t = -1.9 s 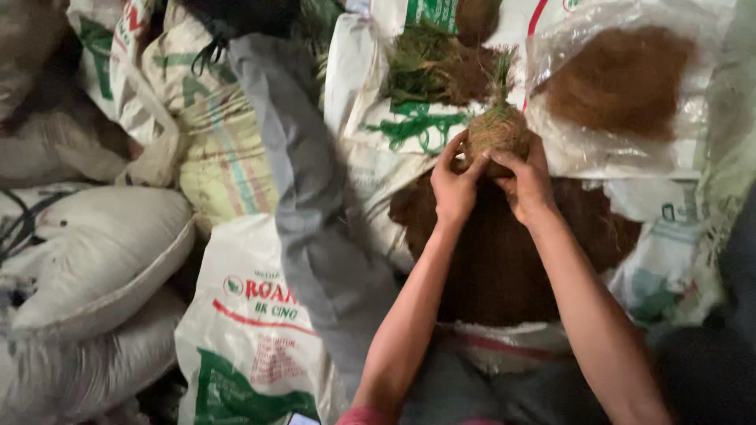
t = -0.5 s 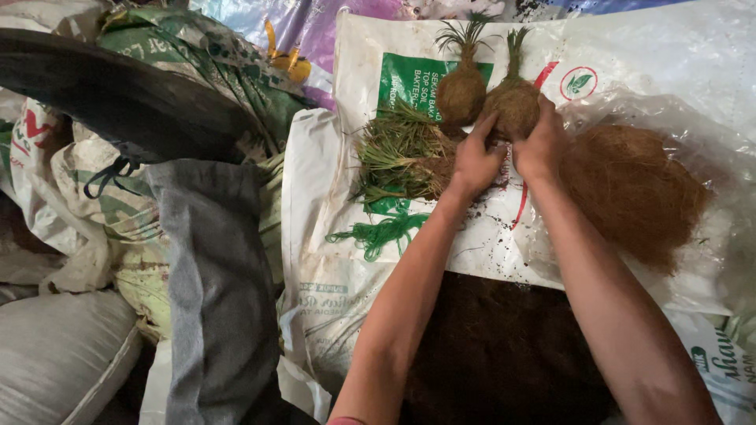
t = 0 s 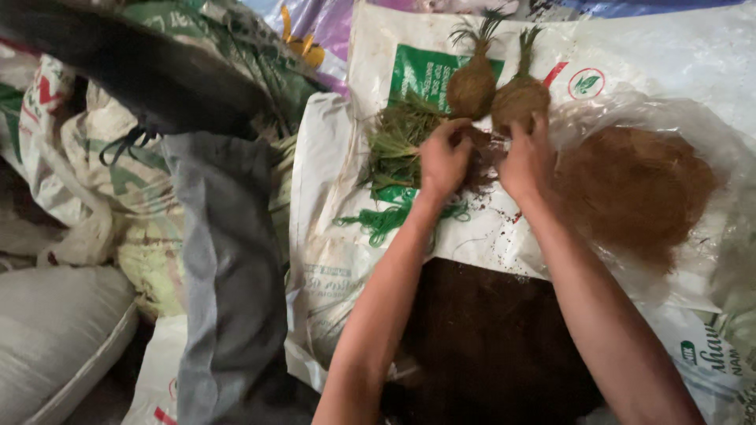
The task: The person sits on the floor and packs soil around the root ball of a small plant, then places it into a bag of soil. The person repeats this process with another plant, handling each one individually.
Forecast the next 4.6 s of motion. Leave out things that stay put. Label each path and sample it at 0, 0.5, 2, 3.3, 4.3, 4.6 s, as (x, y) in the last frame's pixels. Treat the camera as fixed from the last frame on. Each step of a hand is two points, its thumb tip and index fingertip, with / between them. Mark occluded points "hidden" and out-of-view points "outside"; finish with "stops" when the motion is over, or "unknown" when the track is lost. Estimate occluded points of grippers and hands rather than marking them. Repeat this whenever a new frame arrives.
leafy bare-root seedling: hidden (427, 166) (466, 216) (416, 180) hidden hidden
small green seedling with soil-covered roots: hidden hidden hidden (422, 217) (499, 300) (497, 363)
left hand: (464, 139)/(466, 122) (414, 194)/(411, 183) (463, 248)/(464, 238) (403, 224)/(410, 208) (489, 355)/(483, 340) (501, 402)/(490, 394)
right hand: (501, 153)/(514, 118) (436, 179)/(438, 164) (470, 267)/(463, 249) (423, 242)/(425, 215) (496, 332)/(495, 312) (507, 401)/(506, 373)

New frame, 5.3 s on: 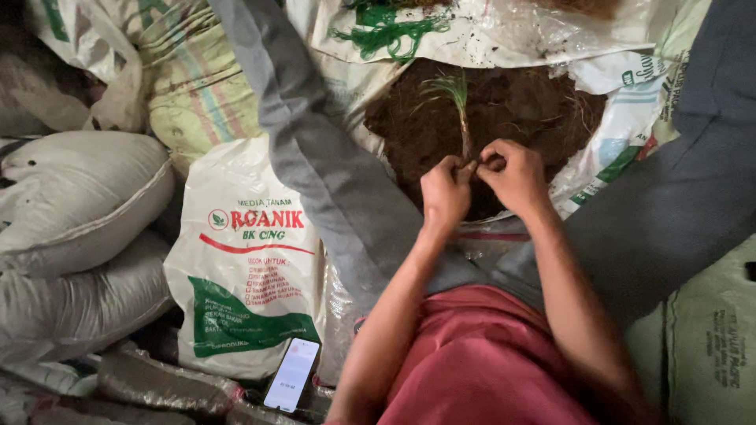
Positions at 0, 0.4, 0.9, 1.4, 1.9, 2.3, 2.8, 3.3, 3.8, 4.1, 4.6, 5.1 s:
small green seedling with soil-covered roots: (465, 136) (464, 145) (457, 144) (465, 145) (458, 140) (467, 140) (478, 137) (473, 134) (465, 152) hidden hidden hidden
left hand: (470, 164)/(462, 166) (468, 169)/(462, 165) (467, 168)/(460, 163) (469, 169)/(465, 164) (467, 158)/(472, 156) (472, 160)/(476, 155) (479, 165)/(480, 153) (473, 156)/(465, 137) (481, 165)/(455, 132) (486, 163)/(473, 147) (491, 163)/(473, 148) (472, 159)/(465, 142)
right hand: (482, 166)/(487, 157) (477, 171)/(479, 163) (472, 197)/(497, 152) (485, 160)/(494, 140) (500, 140)/(506, 119) (484, 150)/(498, 127) (496, 139)/(496, 133) (506, 140)/(486, 135) (502, 141)/(486, 142) (489, 150)/(489, 152) (488, 151)/(490, 151) unknown

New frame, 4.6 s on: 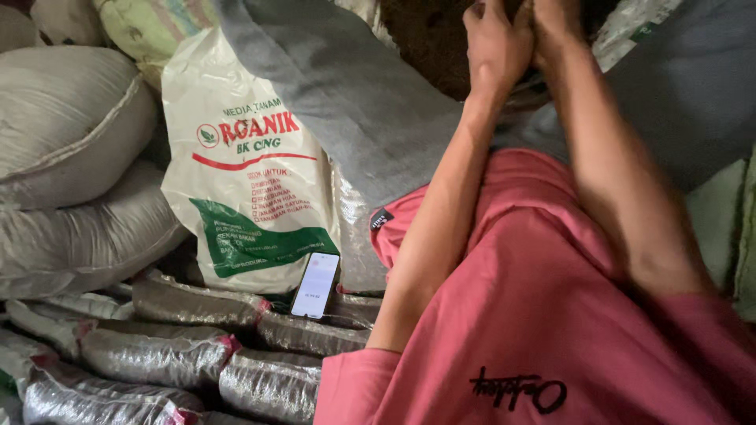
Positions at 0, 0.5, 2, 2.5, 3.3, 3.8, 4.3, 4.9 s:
left hand: (528, 1)/outside outside outside outside outside outside outside outside

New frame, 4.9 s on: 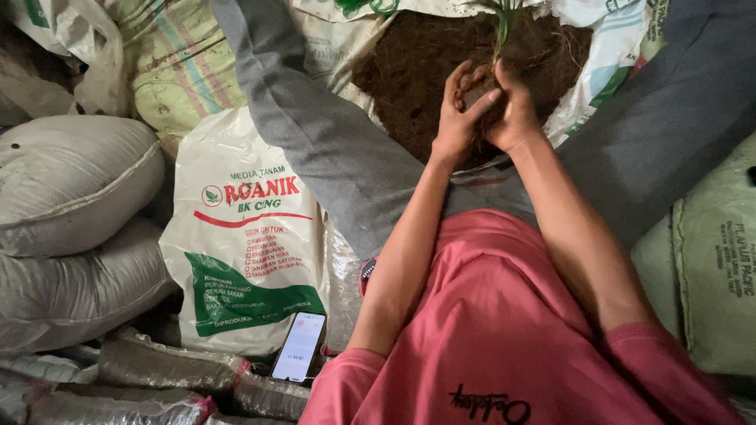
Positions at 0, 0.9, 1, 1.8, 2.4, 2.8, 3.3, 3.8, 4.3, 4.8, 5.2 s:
small green seedling with soil-covered roots: (491, 83) (474, 81) (472, 83) (493, 72) (484, 81) (482, 80) (484, 75) (468, 73) (474, 77) (468, 83) (469, 83)
left hand: (492, 94)/(474, 63) (461, 80)/(455, 64) (460, 75)/(457, 77) (497, 95)/(471, 63) (486, 91)/(467, 61) (458, 78)/(465, 68) (483, 87)/(474, 73) (449, 80)/(454, 71) (460, 81)/(455, 74) (464, 82)/(457, 73) (466, 82)/(470, 77)
right hand: (506, 62)/(481, 78) (476, 80)/(457, 64) (467, 89)/(452, 68) (515, 51)/(489, 75) (498, 62)/(473, 77) (493, 67)/(474, 69) (493, 59)/(476, 84) (477, 72)/(457, 62) (479, 68)/(463, 76) stops

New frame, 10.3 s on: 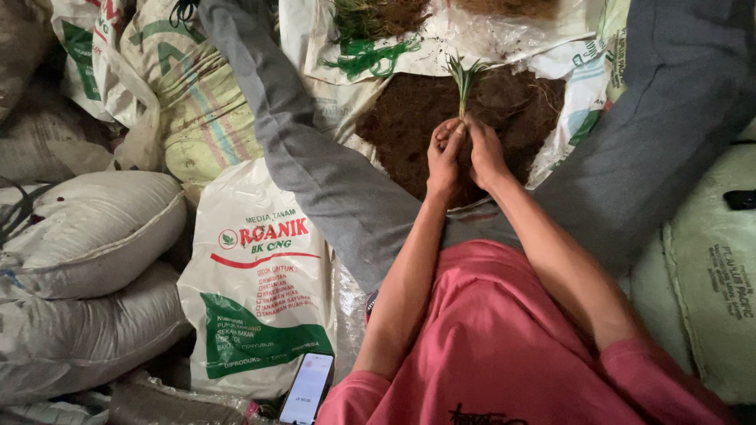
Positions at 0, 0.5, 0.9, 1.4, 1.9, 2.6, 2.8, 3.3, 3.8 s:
left hand: (457, 132)/(456, 124) (456, 132)/(461, 124) (457, 128)/(460, 128) (477, 139)/(449, 119) (470, 138)/(465, 125) (478, 143)/(464, 119) (484, 146)/(464, 119) (471, 142)/(462, 124) (462, 135)/(450, 118)
right hand: (471, 116)/(454, 128) (472, 117)/(454, 129) (471, 117)/(459, 126) (468, 121)/(463, 123) (474, 117)/(462, 131) (485, 110)/(462, 127) (479, 109)/(467, 129) (478, 114)/(447, 120) (474, 117)/(444, 121)

